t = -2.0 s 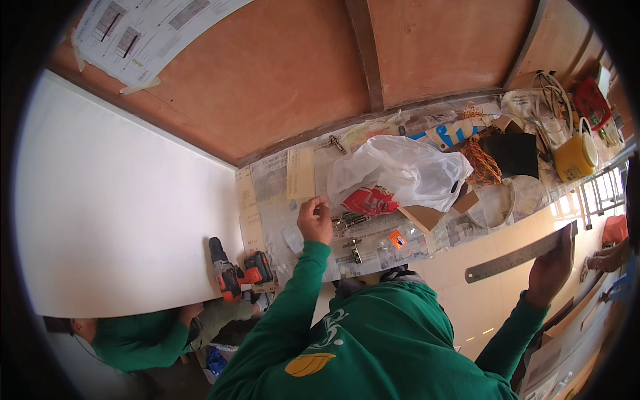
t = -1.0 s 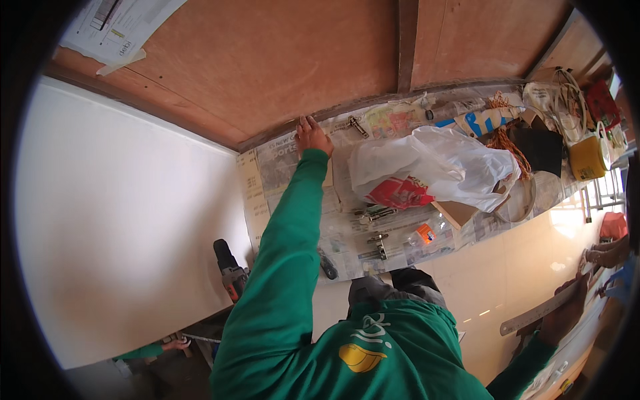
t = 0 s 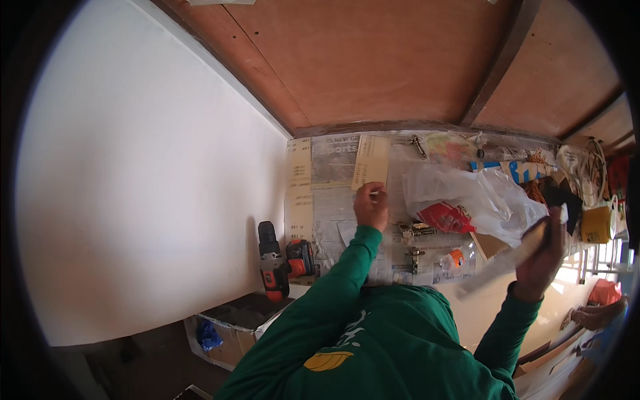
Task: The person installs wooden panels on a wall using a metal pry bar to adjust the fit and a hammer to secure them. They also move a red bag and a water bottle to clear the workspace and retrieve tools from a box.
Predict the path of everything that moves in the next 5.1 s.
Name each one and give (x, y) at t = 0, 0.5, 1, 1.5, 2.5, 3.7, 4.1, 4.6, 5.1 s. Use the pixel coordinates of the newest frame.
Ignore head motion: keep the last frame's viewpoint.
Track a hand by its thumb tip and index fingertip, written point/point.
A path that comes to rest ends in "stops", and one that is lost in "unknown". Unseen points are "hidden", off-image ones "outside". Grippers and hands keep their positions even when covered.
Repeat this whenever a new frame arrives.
steel ruler: (510, 259) (443, 184) (391, 132) (328, 106) (306, 116) (301, 114) (307, 113) (300, 116) (288, 125)
left hand: (383, 191)/(379, 187) (313, 149)/(302, 147) (311, 151)/(304, 145) (353, 139)/(332, 139) (343, 137)/(325, 140) (345, 122)/(322, 130) (347, 122)/(325, 132) (330, 124)/(332, 132) (335, 119)/(326, 133)
right hand: (557, 215)/(551, 211) (482, 151)/(469, 156) (402, 118)/(401, 115) (323, 95)/(329, 95) (302, 107)/(307, 106) (294, 107)/(302, 101) (305, 104)/(318, 102) (295, 108)/(305, 106) (281, 121)/(291, 117)

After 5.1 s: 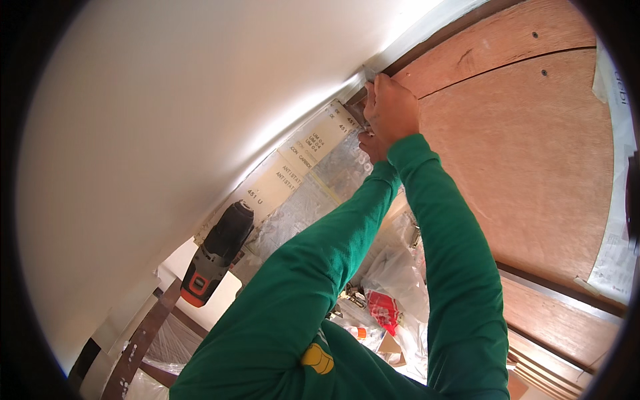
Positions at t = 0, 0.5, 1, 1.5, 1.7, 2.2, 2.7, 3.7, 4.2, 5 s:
steel ruler: (365, 98) (394, 117) (384, 103) (391, 117) (400, 132) (414, 168) (426, 279) (389, 272) (373, 235) (385, 255)
left hand: (387, 130)/(362, 126) (390, 145)/(366, 127) (393, 138)/(371, 132) (388, 136)/(373, 132) (377, 152)/(369, 148) (376, 174)/(367, 159) (400, 238)/(394, 242) (367, 293)/(351, 288) (335, 259)/(326, 258) (352, 276)/(340, 276)
right hand: (365, 87)/(378, 96) (409, 114)/(412, 119) (391, 95)/(397, 103) (400, 113)/(408, 123) (411, 131)/(417, 141) (430, 177)/(429, 180) (445, 309)/(436, 308) (407, 369)/(413, 365) (420, 368)/(426, 365) (422, 361)/(428, 358)

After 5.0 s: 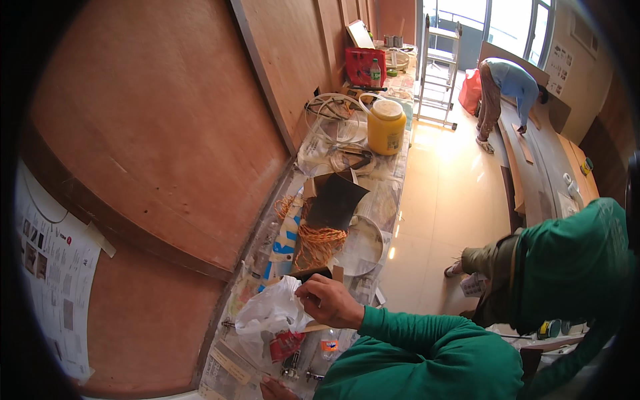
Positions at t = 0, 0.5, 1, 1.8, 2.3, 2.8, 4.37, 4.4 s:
steel ruler: (245, 362) (244, 370) (228, 374) (220, 377) (210, 364) stops
left hand: (269, 380)/(276, 383) (262, 383)/(267, 383) (262, 392)/(272, 385) (203, 386)/(208, 378) (204, 363)/(209, 369) stops
right hand: (307, 300)/(301, 294) (300, 323)/(297, 318) (264, 381)/(255, 372) (235, 369)/(239, 368) (216, 355)/(218, 351) stops

